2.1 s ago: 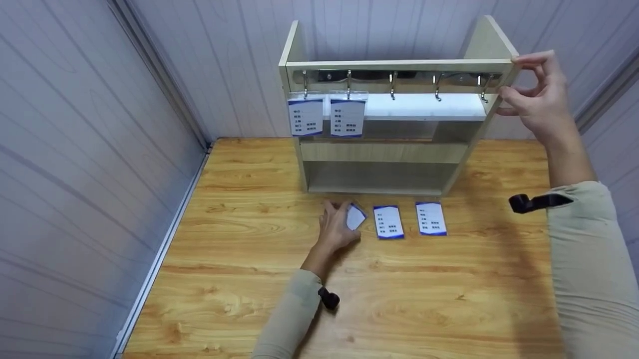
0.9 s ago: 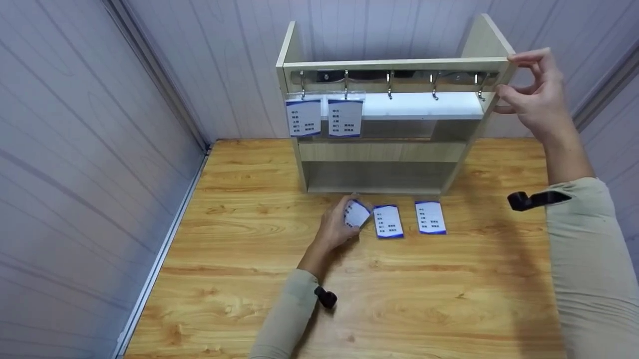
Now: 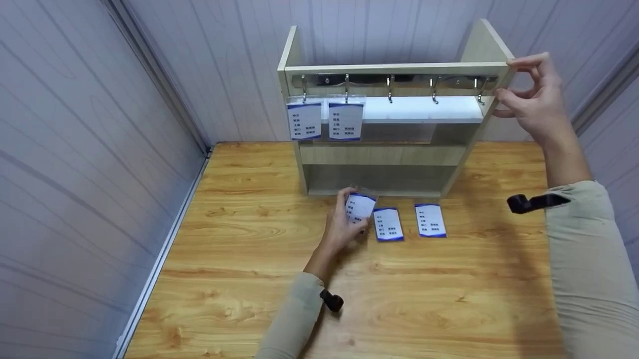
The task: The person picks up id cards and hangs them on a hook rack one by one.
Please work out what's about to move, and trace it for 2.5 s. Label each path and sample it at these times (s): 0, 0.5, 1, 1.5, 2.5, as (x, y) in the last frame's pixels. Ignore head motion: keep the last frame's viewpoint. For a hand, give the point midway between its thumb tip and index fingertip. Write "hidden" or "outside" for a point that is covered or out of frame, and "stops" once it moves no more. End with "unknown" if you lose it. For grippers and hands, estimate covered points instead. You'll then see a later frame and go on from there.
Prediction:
white and blue ID card: (359, 207) (364, 199) (373, 186) (377, 171) (383, 137)
left hand: (358, 203) (362, 194) (370, 182) (375, 165) (381, 130)

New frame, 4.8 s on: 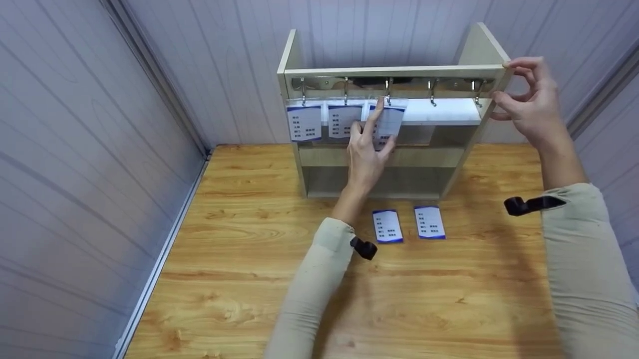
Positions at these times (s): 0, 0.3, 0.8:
left hand: (385, 118) (384, 122) (380, 137)

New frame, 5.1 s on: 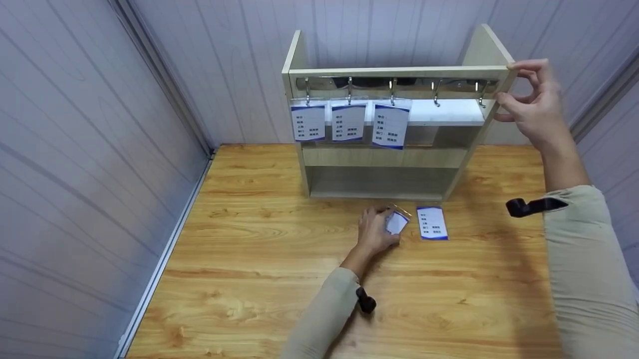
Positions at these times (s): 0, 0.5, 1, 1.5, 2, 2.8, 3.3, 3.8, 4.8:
white and blue ID card: (395, 222) (397, 225) (398, 226) (398, 224) (401, 219) (407, 205) (416, 189) (421, 171) (434, 135)
left hand: (393, 221) (396, 223) (396, 223) (398, 222) (400, 215) (406, 198) (415, 181) (421, 162) (432, 126)

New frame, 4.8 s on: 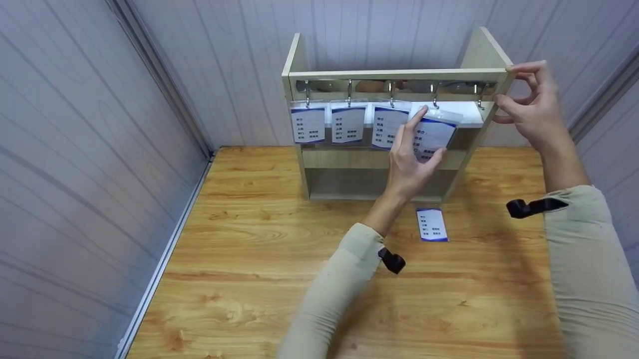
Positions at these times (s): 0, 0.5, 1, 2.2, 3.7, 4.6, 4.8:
left hand: (431, 128) (434, 122) (431, 122) (426, 124) (420, 147) (430, 171) (433, 178)

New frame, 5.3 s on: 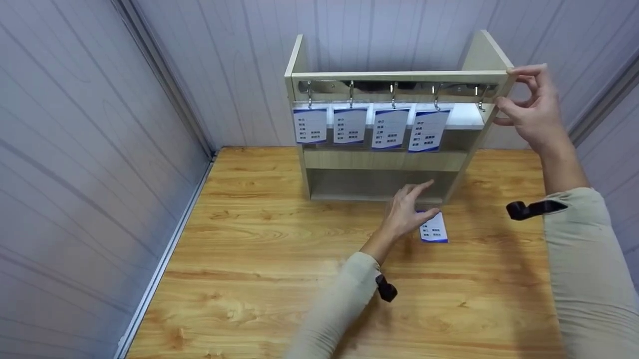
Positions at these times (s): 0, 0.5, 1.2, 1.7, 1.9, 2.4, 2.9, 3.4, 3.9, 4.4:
left hand: (433, 193) (433, 209) (428, 218) (428, 222) (427, 226) (428, 234) (426, 237) (426, 240) (431, 237) (431, 236)

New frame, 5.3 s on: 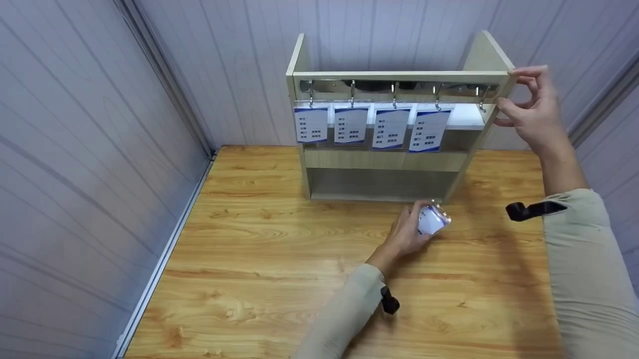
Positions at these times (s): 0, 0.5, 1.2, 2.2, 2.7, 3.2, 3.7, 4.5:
white and blue ID card: (430, 220) (428, 214) (437, 191) (454, 160) (464, 145) (471, 135) (473, 132) (470, 127)
left hand: (427, 218) (426, 210) (435, 186) (455, 153) (463, 139) (469, 131) (471, 127) (468, 125)

